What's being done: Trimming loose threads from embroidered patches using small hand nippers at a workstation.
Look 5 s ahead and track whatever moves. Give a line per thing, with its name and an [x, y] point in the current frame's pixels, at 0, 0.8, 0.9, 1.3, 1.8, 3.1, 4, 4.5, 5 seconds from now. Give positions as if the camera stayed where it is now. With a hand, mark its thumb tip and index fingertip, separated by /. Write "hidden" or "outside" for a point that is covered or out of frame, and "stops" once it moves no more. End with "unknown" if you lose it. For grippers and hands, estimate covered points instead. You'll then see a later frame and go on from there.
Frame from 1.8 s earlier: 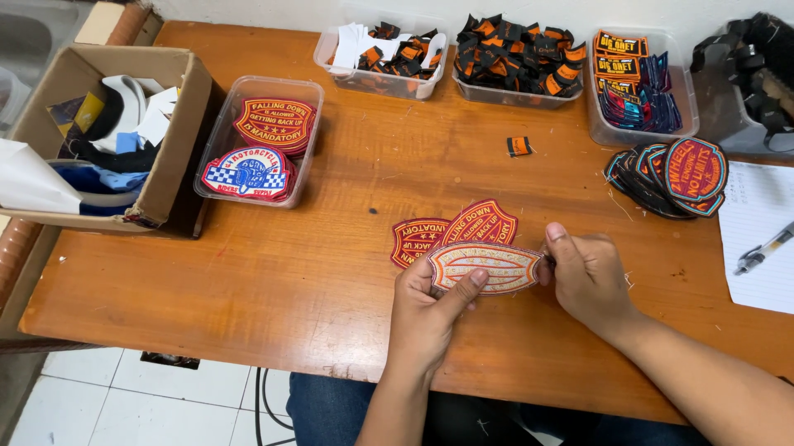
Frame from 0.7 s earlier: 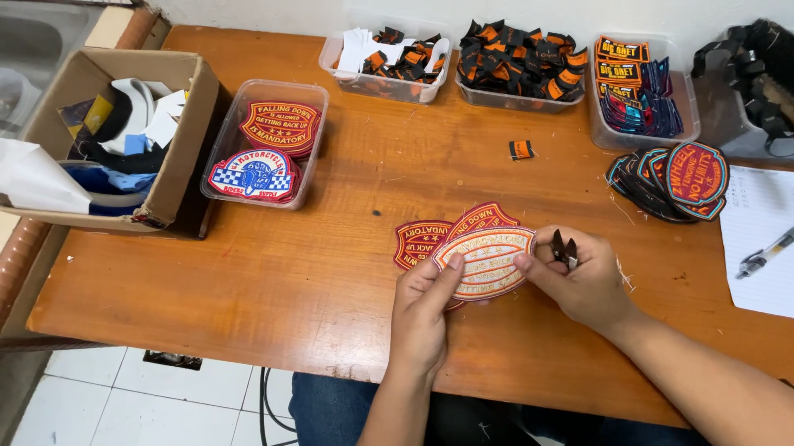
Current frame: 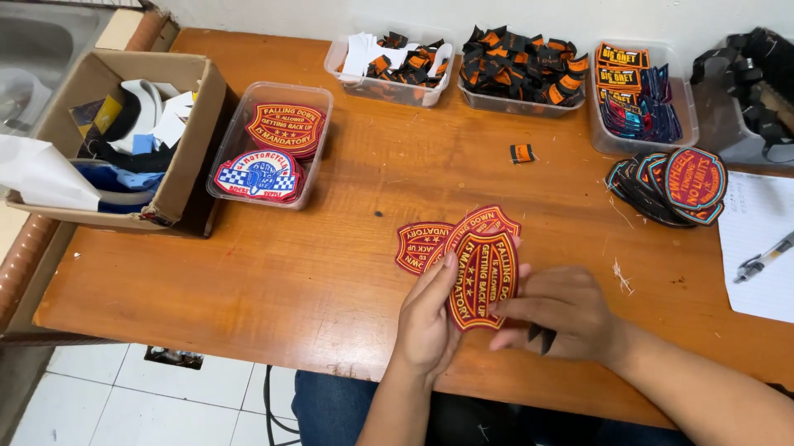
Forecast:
red and gold embroidered patch: [483, 280] [495, 260] [495, 260] [497, 257] [496, 254] [486, 249] [472, 252] [473, 254] [462, 265]
small black thread nippers: [541, 337] [588, 255] [581, 255] [568, 250] [576, 238] [555, 245] [567, 238] [560, 244] [556, 251]
left hand: [453, 254]/[498, 240] [501, 285]/[496, 242] [502, 284]/[496, 244] [501, 282]/[503, 258] [496, 277]/[500, 254] [497, 280]/[495, 255] [492, 275]/[492, 262] [492, 277]/[491, 260] [479, 263]/[486, 250]
right hand: [489, 348]/[492, 310] [547, 245]/[549, 257] [545, 242]/[546, 260] [546, 243]/[527, 237] [529, 260]/[549, 219] [518, 273]/[528, 219] [530, 243]/[533, 221] [532, 244]/[531, 225] [549, 266]/[530, 216]

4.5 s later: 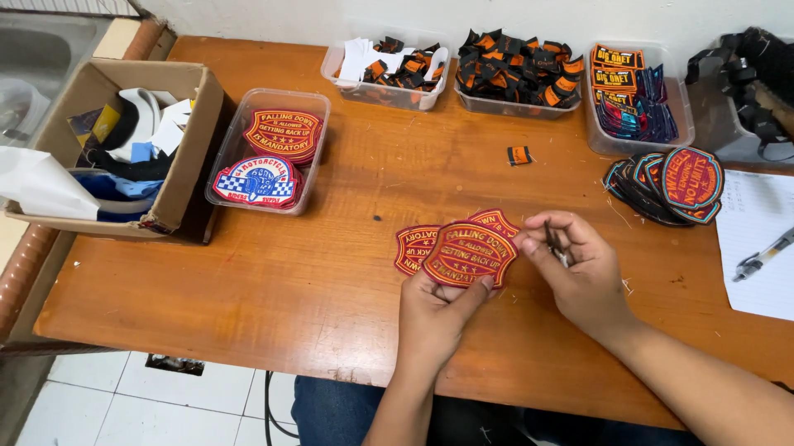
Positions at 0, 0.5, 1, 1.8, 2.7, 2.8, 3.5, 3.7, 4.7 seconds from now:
red and gold embroidered patch: [470, 256] [459, 268] stops
small black thread nippers: [557, 245] [553, 253] [520, 255] [520, 253] [521, 255] [522, 256] [522, 259] [523, 259] [529, 260]
left hand: [490, 279]/[489, 262] [476, 266]/[484, 253] [478, 269]/[482, 255] [480, 270]/[481, 252] stops
right hand: [529, 246]/[528, 227] [547, 268]/[527, 218] [511, 254]/[512, 232] [515, 265]/[516, 235] [513, 261]/[515, 235] [514, 261]/[514, 234] [518, 269]/[520, 241] stops

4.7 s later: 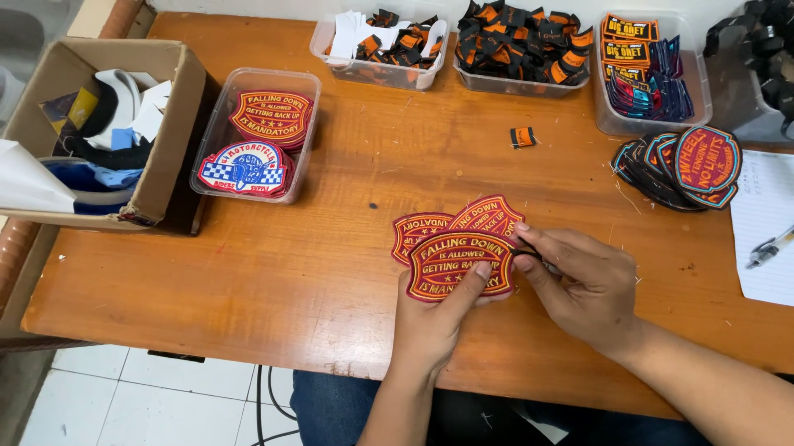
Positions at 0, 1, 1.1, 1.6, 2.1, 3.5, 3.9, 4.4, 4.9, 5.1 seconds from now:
red and gold embroidered patch: [460, 266] [460, 267] [460, 267] [459, 271] [459, 269] [459, 273] [454, 279] [448, 286] [452, 276] [454, 274]
small black thread nippers: [532, 253] [531, 251] [531, 251] [532, 253] [533, 253] [521, 254] [513, 263] [507, 282] [519, 261] [522, 263]
left hand: [485, 267]/[484, 244] [484, 265]/[487, 246] [485, 264]/[486, 245] [486, 268]/[489, 251] [487, 271]/[485, 244] [487, 273]/[491, 253] [481, 277]/[488, 271] [476, 291]/[484, 296] [488, 277]/[493, 272] [493, 269]/[492, 267]
right hand: [521, 260]/[523, 232] [518, 255]/[518, 230] [516, 254]/[517, 229] [518, 260]/[518, 232] [518, 261]/[520, 231] [521, 263]/[523, 241] [513, 270]/[515, 251] [512, 288]/[506, 270] [517, 271]/[519, 246] [515, 272]/[522, 245]

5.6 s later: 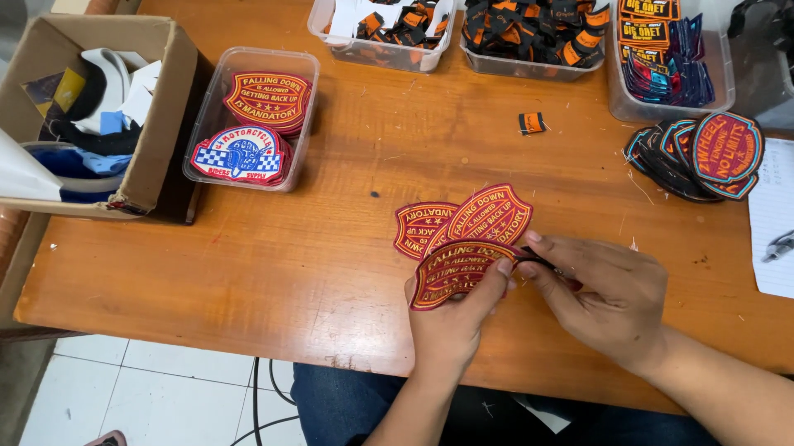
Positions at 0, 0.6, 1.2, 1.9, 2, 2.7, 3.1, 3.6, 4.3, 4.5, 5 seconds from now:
small black thread nippers: [535, 258] [532, 257] [517, 255] [514, 270] [515, 269] [518, 271] [519, 275] [516, 271] [514, 270] [513, 272] [520, 270]
left hand: [502, 261]/[505, 263] [501, 261]/[501, 260] [503, 262]/[501, 260] [504, 281]/[499, 275] [502, 282]/[498, 276] [501, 279]/[496, 258] [501, 279]/[495, 260] [501, 278]/[495, 261] [500, 277]/[495, 266] [501, 278]/[494, 266] [501, 274]/[491, 256]
right hand: [525, 264]/[534, 240] [524, 262]/[530, 241] [525, 268]/[521, 247] [529, 276]/[519, 264] [537, 277]/[520, 265] [524, 278]/[520, 266] [522, 284]/[518, 264] [516, 281]/[516, 262] [518, 281]/[517, 263] [521, 282]/[521, 271] [521, 281]/[521, 261]

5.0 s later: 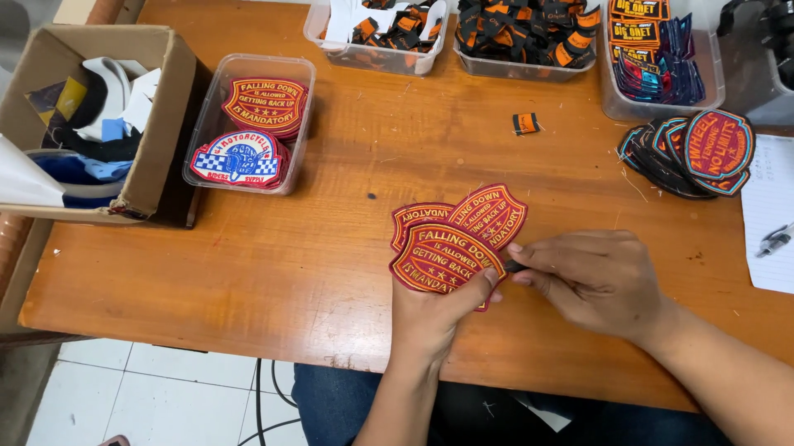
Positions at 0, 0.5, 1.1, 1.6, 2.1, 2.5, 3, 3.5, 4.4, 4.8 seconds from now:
red and gold embroidered patch: [447, 260] [447, 258] [448, 258] [447, 262] [459, 265] [460, 260] [470, 244] [472, 246] [481, 232] [480, 233]
small black thread nippers: [514, 265] [510, 263] [509, 261] [509, 265] [557, 270] [565, 237] [565, 226] [540, 226] [561, 226] [571, 224]
left hand: [495, 269]/[485, 251] [496, 268]/[486, 253] [495, 265]/[487, 250] [495, 268]/[485, 253] [502, 270]/[487, 246] [485, 259]/[478, 236] [441, 230]/[441, 204] [439, 232]/[434, 229] [433, 250]/[439, 244] [423, 245]/[431, 258]
right hand: [515, 276]/[515, 256] [511, 275]/[511, 256] [512, 270]/[514, 254] [517, 270]/[512, 267] [506, 291]/[518, 254] [539, 235]/[530, 253] [536, 227]/[538, 243] [498, 232]/[499, 231] [533, 223]/[519, 244] [530, 230]/[547, 236]

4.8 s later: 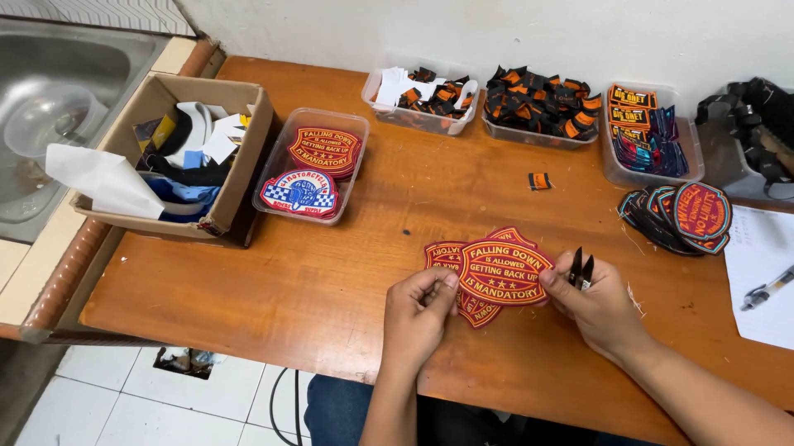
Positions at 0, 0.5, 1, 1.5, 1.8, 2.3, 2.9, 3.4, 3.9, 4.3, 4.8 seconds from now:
red and gold embroidered patch: [505, 273] [506, 271] [499, 271] [364, 144] [338, 151] [341, 147] [341, 144] [348, 140] [360, 151] stops
red and gold embroidered patch: [506, 235] [506, 235] [506, 235] [506, 235] [506, 235] [506, 235] [506, 235] [506, 235] [506, 235] [510, 285] [519, 283]
small black thread nippers: [581, 271] [578, 266] [563, 275] [398, 134] [350, 124] [337, 139] [338, 144] [343, 133] [510, 230] [560, 260] [547, 271]
left hand: [456, 280]/[462, 292] [461, 280]/[458, 271] [447, 269]/[445, 266] [445, 271]/[432, 306] [472, 287]/[435, 261] [467, 284]/[420, 240] [465, 285]/[420, 247] [464, 280]/[421, 249] [447, 287]/[429, 276] [431, 281]/[431, 264] [500, 304]/[508, 288]
right hand: [545, 275]/[560, 280] [549, 264]/[548, 282] [530, 274]/[530, 274] [373, 138]/[376, 118] [341, 137]/[345, 128] [327, 162]/[332, 135] [329, 171]/[353, 150] [355, 173]/[331, 124] [484, 242]/[479, 226] [525, 276]/[530, 271] [509, 293]/[512, 273]

